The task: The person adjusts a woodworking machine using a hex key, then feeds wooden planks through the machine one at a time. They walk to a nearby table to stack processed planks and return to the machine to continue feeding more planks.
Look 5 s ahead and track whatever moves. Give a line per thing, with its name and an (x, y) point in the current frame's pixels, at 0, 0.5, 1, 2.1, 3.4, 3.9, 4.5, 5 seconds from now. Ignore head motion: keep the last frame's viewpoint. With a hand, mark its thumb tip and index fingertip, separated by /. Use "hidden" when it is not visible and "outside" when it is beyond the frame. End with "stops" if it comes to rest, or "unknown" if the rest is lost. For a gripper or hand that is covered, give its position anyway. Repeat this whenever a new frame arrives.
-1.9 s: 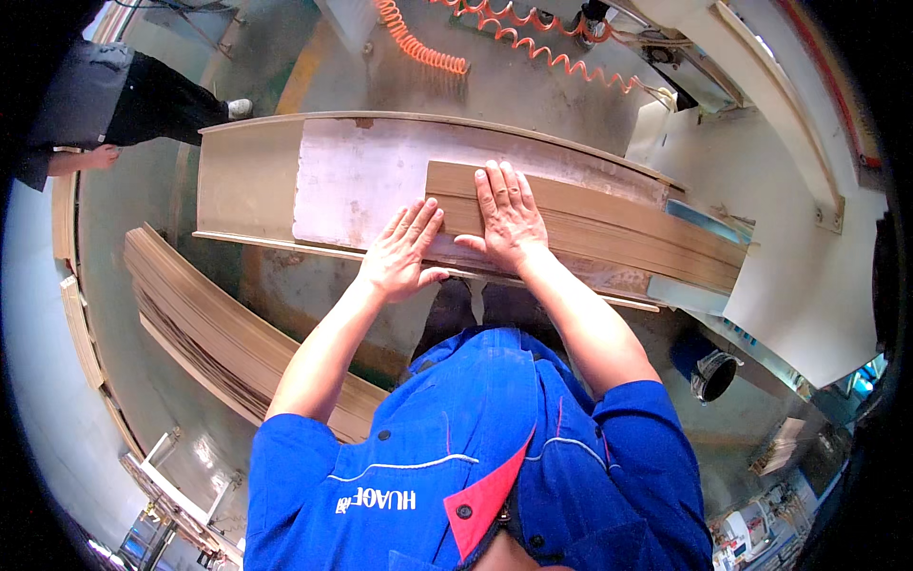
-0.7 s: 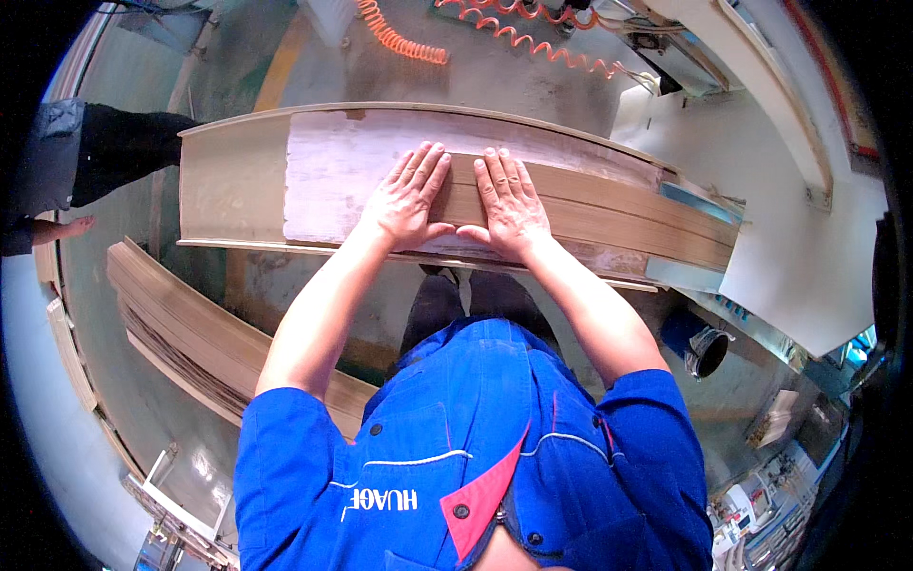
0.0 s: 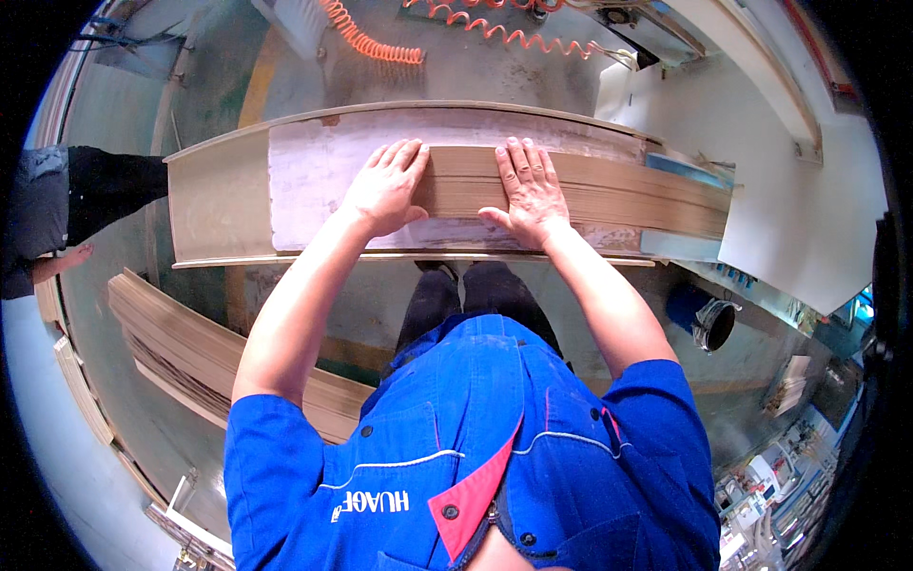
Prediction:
bundle of brown wooden planks: (592, 190) (639, 203) (703, 230) (799, 385) (799, 385) hidden hidden hidden
left hand: (418, 209)/(425, 145) (434, 228)/(432, 146) (431, 211)/(432, 136) (537, 301)/(531, 270) (717, 350)/(713, 336) (795, 346)/(797, 339) (773, 346)/(772, 339) (813, 348)/(814, 342)
right hand: (482, 213)/(501, 148) (472, 209)/(491, 148) (466, 204)/(488, 151) (733, 478)/(743, 483) unknown

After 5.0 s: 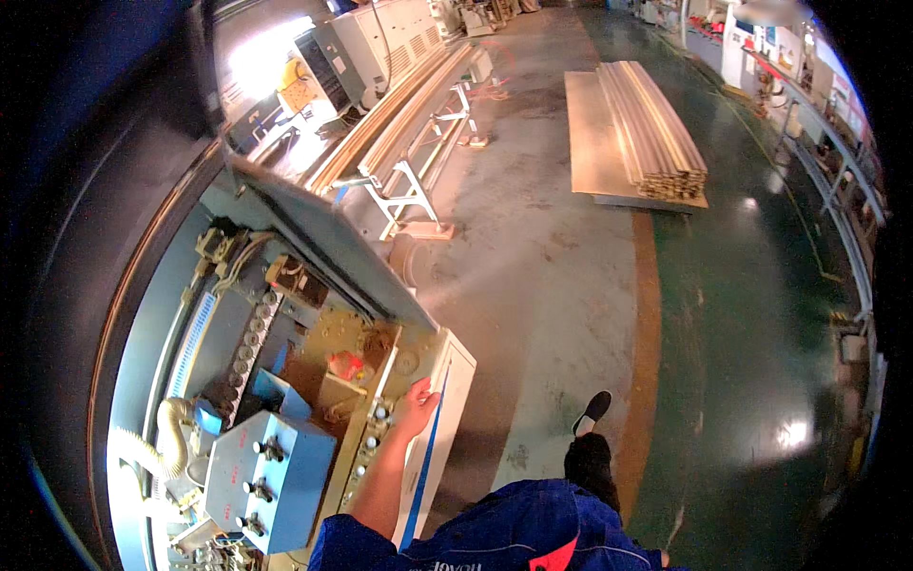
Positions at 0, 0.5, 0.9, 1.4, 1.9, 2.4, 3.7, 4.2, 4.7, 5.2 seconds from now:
long plank with brown and pale faces: (409, 114) (409, 114) (409, 114) (409, 114) (407, 124) (418, 138) (418, 134) (415, 115) (409, 102) (394, 96)
left hand: (439, 398)/(429, 384) (496, 400)/(485, 405) (474, 281)/(470, 293) (379, 180)/(378, 187) (365, 180)/(369, 186) (367, 177)/(367, 185) (361, 178)/(367, 180) (344, 165)/(349, 163) (333, 157)/(338, 157) (317, 137)/(318, 138)
right hand: (650, 528)/(652, 531) (659, 270)/(658, 273) (608, 206)/(607, 210) (564, 182)/(565, 187) (437, 115)/(437, 116) (401, 131)/(392, 128) (393, 129)/(400, 126) (394, 107)/(401, 101) (390, 97)/(393, 90) (384, 95)/(384, 88)

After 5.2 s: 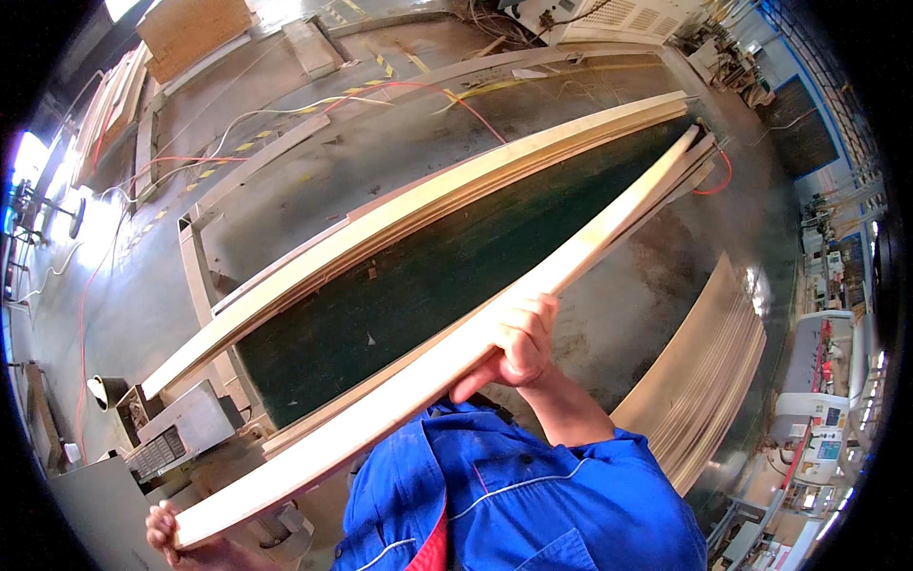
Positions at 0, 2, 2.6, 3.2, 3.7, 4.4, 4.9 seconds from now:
long plank with brown and pale faces: (499, 323) (588, 266) (480, 327) (513, 312) (501, 333) (510, 324) (521, 317)
left hand: (167, 543)/(166, 534) (229, 422)/(223, 418) (275, 442)/(274, 449) (239, 393)/(204, 376) (198, 370)/(185, 359) (174, 377)/(183, 375) (289, 450)/(272, 418)
right hand: (449, 395)/(491, 334) (547, 270)/(568, 279) (546, 251)/(574, 260) (552, 254)/(575, 265) (559, 253)/(580, 267) stops

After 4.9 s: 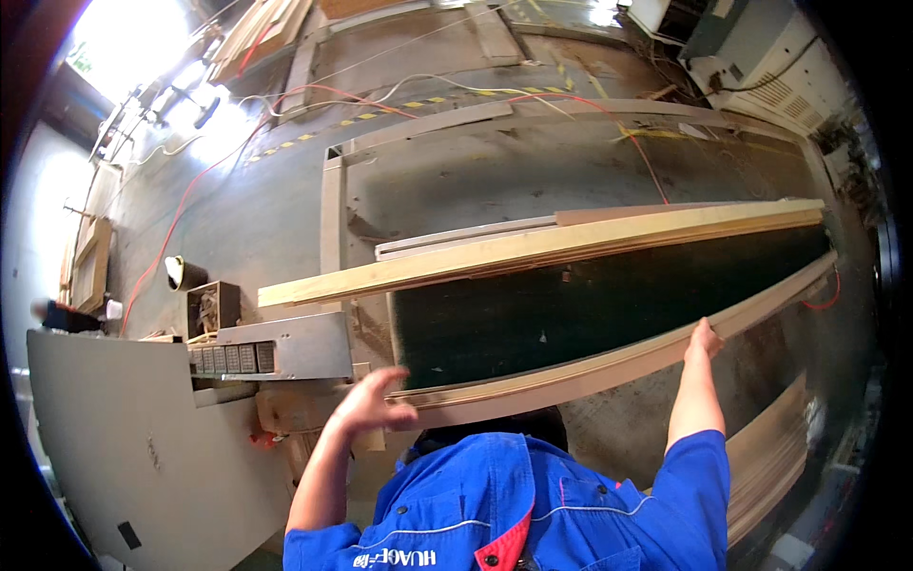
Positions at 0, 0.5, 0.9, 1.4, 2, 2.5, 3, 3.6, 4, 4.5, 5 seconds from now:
long plank with brown and pale faces: (635, 363) (650, 357) (648, 355) (617, 369) (610, 363) stops
left hand: (413, 413)/(404, 375) (419, 410)/(415, 400) (414, 412)/(416, 388) (424, 399)/(424, 391) stops
right hand: (704, 321)/(715, 338) (703, 318)/(713, 335) (703, 316)/(716, 337) (711, 316)/(711, 331) (708, 303)/(711, 323) stops

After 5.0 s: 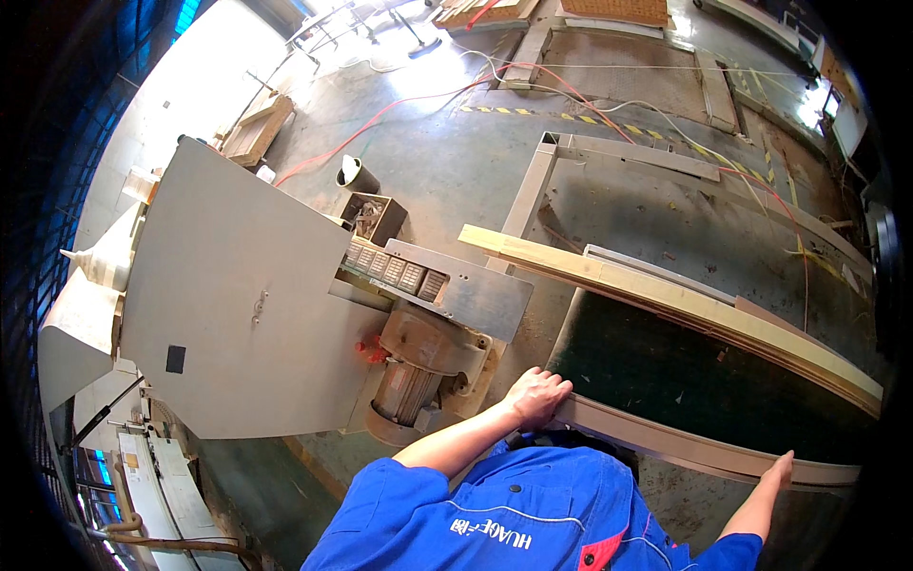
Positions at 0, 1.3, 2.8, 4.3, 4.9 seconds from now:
long plank with brown and pale faces: (708, 451) (710, 457) (687, 435) stops
long pale yellow plank: hidden (368, 279) (441, 314) (480, 326) (492, 328)
left hand: (554, 403)/(558, 394) (410, 316)/(417, 319) (471, 326)/(478, 329) (458, 316)/(459, 321) (450, 312)/(453, 319)
right hand: (794, 451)/(783, 468) (799, 452)/(792, 469) (767, 423)/(772, 410) (608, 384)/(626, 368) (605, 384)/(623, 367)

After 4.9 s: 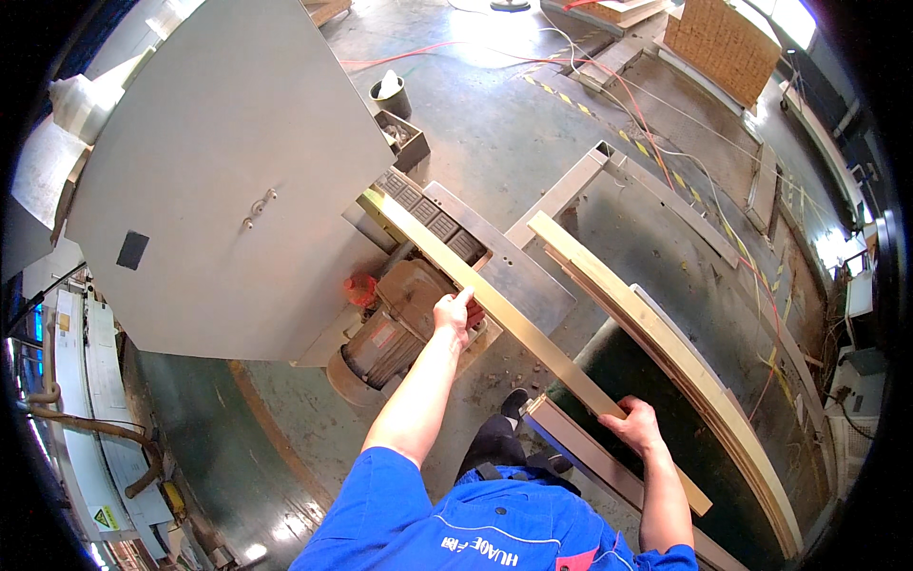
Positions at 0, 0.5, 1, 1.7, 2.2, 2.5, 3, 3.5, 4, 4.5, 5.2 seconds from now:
long pale yellow plank: (528, 331) (531, 338) (536, 342) (545, 353) (567, 374) (599, 409) (638, 448) (665, 470) (716, 557) outside outside
left hand: (471, 287)/(470, 295) (470, 287)/(469, 294) (467, 288)/(468, 293) (474, 292)/(476, 298) (488, 305)/(468, 286) (500, 347)/(520, 309) (545, 372)/(554, 364) (614, 427)/(625, 416) (658, 531)/(678, 508) (644, 542)/(664, 541) (613, 544)/(620, 544)
right hand: (602, 420)/(618, 408) (604, 422)/(620, 410) (611, 435)/(630, 420) (632, 456)/(649, 451) (664, 479)/(681, 485) (678, 490)/(694, 497) (704, 506)/(711, 515) (729, 523)/(733, 533) outside outside/(733, 565) outside

